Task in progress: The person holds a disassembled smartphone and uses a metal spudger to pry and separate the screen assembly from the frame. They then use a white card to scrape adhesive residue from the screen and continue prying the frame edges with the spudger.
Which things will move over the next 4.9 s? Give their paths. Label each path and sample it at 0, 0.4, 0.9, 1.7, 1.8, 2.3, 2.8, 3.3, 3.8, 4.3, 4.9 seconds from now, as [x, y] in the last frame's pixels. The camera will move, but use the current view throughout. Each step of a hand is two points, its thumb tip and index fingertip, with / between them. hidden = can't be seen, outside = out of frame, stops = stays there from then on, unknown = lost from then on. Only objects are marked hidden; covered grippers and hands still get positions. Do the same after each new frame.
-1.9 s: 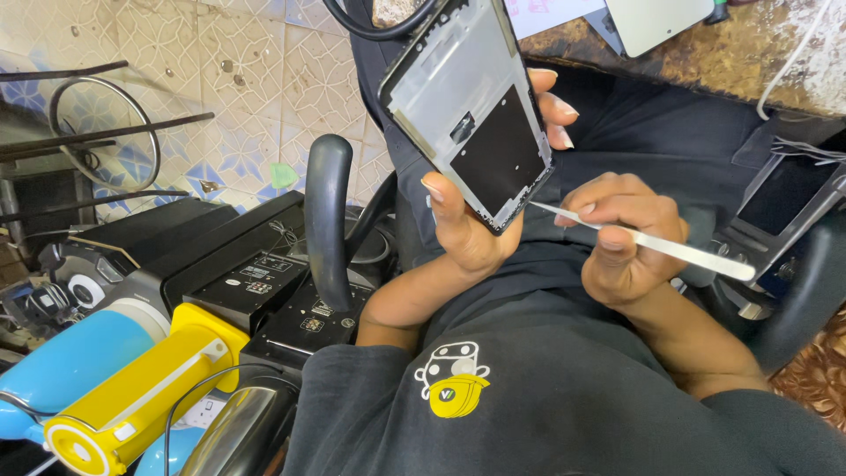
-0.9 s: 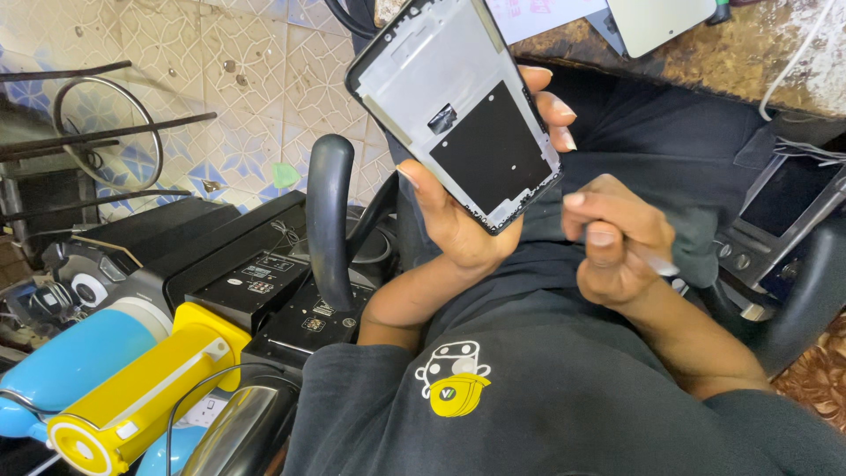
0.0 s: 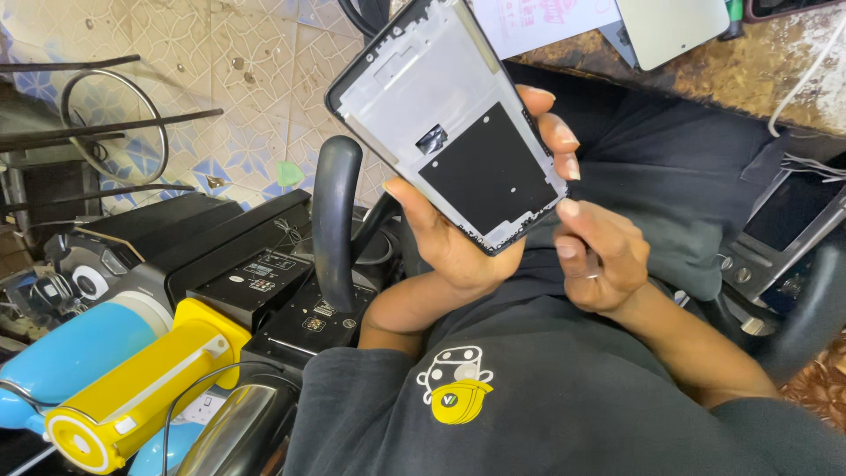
smartphone frame with grey and black inner plate: [448, 122] [435, 123] [434, 125] [449, 125] [450, 125] [461, 129] [465, 130] [480, 123] [484, 125] [478, 115] [465, 128]
slim metal spudger tool: [591, 271] [667, 209] [661, 248] [660, 250] [676, 247] [681, 242] [687, 240] [664, 244] [668, 233] [661, 244] [670, 249]
left hand: [389, 199]/[544, 114] [375, 195]/[526, 111] [381, 204]/[521, 109] [403, 213]/[540, 113] [405, 213]/[541, 113] [415, 216]/[549, 116] [420, 216]/[551, 114] [433, 205]/[563, 112] [438, 201]/[561, 104] [416, 153]/[546, 86] [402, 181]/[545, 113]
right hand: [568, 250]/[569, 215] [646, 206]/[622, 159] [656, 261]/[637, 237] [588, 237]/[596, 215] [602, 233]/[602, 217] [604, 227]/[601, 211] [608, 224]/[605, 213] [580, 227]/[568, 224] [591, 216]/[594, 210] [589, 252]/[571, 242] [603, 228]/[622, 217]

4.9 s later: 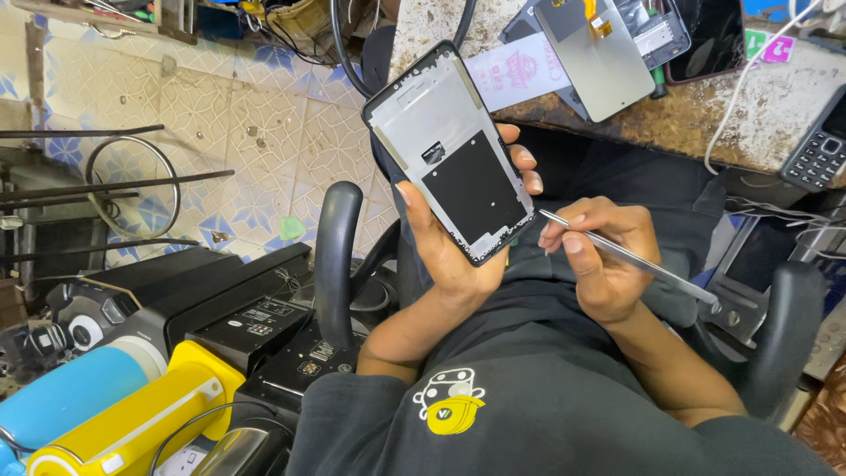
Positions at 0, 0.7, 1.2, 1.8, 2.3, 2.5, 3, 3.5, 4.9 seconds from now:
smartphone frame with grey and black inner plate: [449, 155] [441, 158] [439, 160] [460, 161] [502, 197] [578, 279] [554, 248] [543, 252] [548, 240]
slim metal spudger tool: [628, 255] [605, 269] [594, 272] [599, 241] [644, 221] [736, 228] [676, 253] [669, 254] [640, 265]
left hand: [401, 196]/[510, 144] [392, 197]/[496, 143] [392, 201]/[482, 143] [414, 193]/[511, 149] [437, 247]/[509, 146] [503, 162]/[605, 166] [550, 227]/[614, 231] [542, 222]/[616, 228] [555, 212]/[619, 207]
right hand: [572, 241]/[585, 231] [559, 248]/[568, 239] [555, 246]/[558, 241] [554, 217]/[560, 213] [591, 204]/[578, 187] [665, 204]/[635, 202] [664, 224]/[684, 182] [625, 209]/[638, 217] [588, 231]/[591, 242]

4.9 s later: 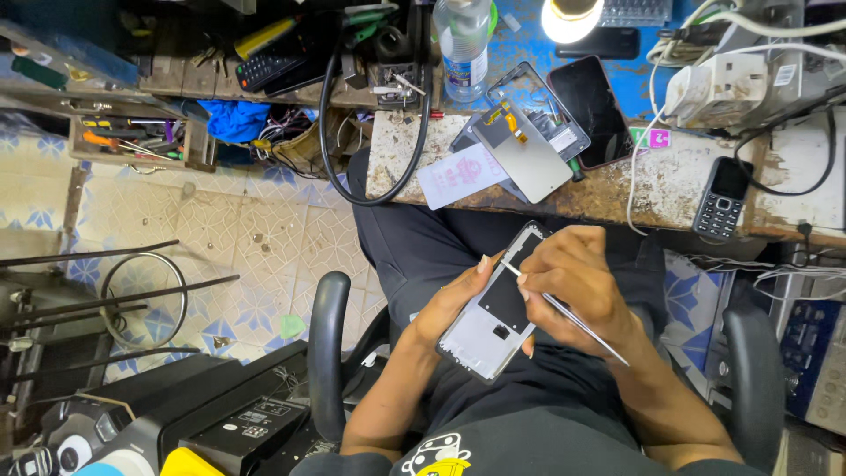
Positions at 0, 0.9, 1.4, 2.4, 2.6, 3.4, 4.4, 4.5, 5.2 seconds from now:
smartphone frame with grey and black inner plate: [497, 301] [517, 324] [506, 323] [506, 279] [502, 272] [499, 295] [507, 291] [509, 289] [513, 286]
slim metal spudger tool: [564, 312] [606, 288] [584, 291] [602, 277] [604, 268] [586, 279] [556, 308] [565, 302] [566, 310]
left hand: [496, 277]/[549, 269] [522, 293]/[569, 309] [516, 283]/[554, 321] [499, 260]/[539, 237] [488, 253]/[533, 234] [482, 268]/[528, 258] [494, 259]/[537, 259] [488, 254]/[529, 258] [491, 252]/[528, 262]
right hand: [520, 289]/[524, 297] [559, 270]/[551, 268] [545, 268]/[544, 259] [565, 241]/[571, 242] [577, 238]/[558, 214] [535, 261]/[545, 257] [518, 289]/[512, 290] [530, 287]/[523, 286] [532, 291]/[524, 299]

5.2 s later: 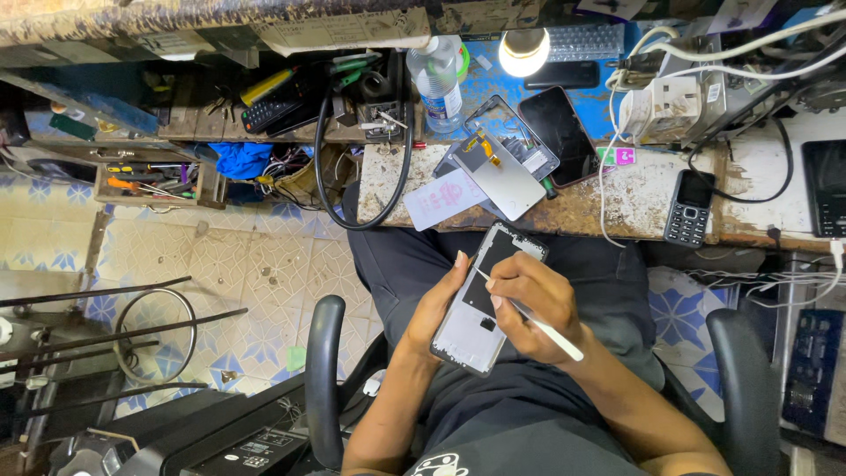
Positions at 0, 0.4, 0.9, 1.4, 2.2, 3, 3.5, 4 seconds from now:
smartphone frame with grey and black inner plate: [488, 299] [488, 300] [483, 297] [482, 297] [457, 292] [468, 296] stops
slim metal spudger tool: [529, 315] [531, 316] [515, 318] [512, 318] [509, 304] [517, 313] [521, 312] [520, 302]
left hand: [467, 268]/[501, 276] [468, 265]/[504, 270] [465, 265]/[498, 270] [463, 261]/[495, 271] [452, 254]/[483, 276] [458, 261]/[487, 277] [464, 264]/[498, 274] [465, 263]/[502, 271]
right hand: [497, 299]/[491, 307] [502, 298]/[494, 307] [487, 305]/[484, 315] [484, 301]/[479, 312] [477, 299]/[480, 292] [479, 309]/[482, 302] [481, 311]/[486, 302] [484, 301]/[488, 290]

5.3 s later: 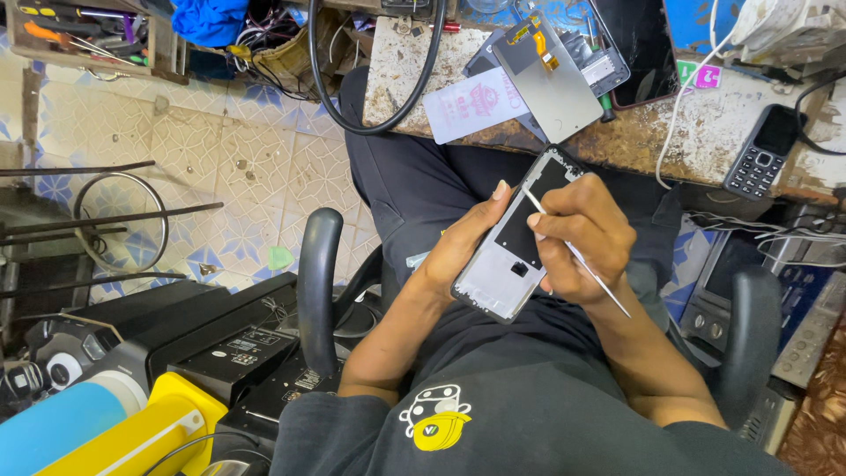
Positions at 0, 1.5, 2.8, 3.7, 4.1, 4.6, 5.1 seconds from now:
slim metal spudger tool: [576, 253] [592, 226] [553, 282] [519, 308] [531, 299] [528, 299] [523, 310]
left hand: [520, 196]/[549, 209] [534, 195]/[566, 219] [517, 199]/[547, 235] [524, 188]/[557, 228] [524, 191]/[556, 220] stops
right hand: [535, 239]/[531, 236] [561, 193]/[547, 195] [518, 247]/[515, 260] [486, 279]/[482, 291] [496, 275]/[490, 280] [493, 273]/[487, 278] [488, 285]/[482, 294]

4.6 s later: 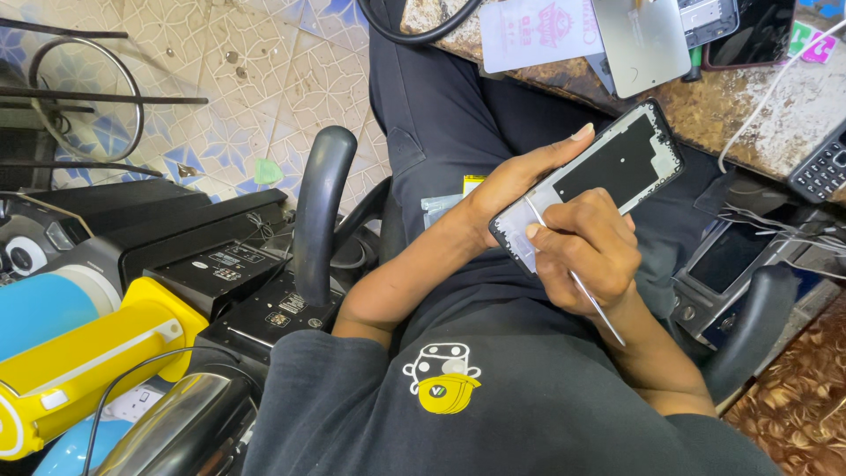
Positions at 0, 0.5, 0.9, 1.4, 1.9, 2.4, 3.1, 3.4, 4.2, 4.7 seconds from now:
smartphone frame with grey and black inner plate: [587, 188] [587, 189] [588, 185] [540, 114] [546, 114] [558, 139] [614, 161] [577, 178] [653, 124] [620, 145]
slim metal spudger tool: [575, 272] [564, 282] [556, 290] [651, 278] [642, 271] [674, 239] [634, 312] [605, 311] [656, 292] [648, 291]
left hand: [595, 148]/[623, 192] [608, 142]/[632, 189] [614, 145]/[631, 199] [478, 89]/[592, 99] [475, 103]/[577, 89] [487, 106]/[605, 118] [559, 173]/[556, 87] [512, 105]/[520, 129] [604, 220]/[665, 98] [453, 87]/outside
right hand: [541, 237]/[530, 241] [529, 248]/[519, 257] [523, 257]/[509, 261] [601, 261]/[597, 248] [583, 251]/[574, 243] [657, 224]/[643, 201] [599, 266]/[582, 277] [573, 269]/[578, 278] [629, 233]/[605, 258] [622, 238]/[593, 263]

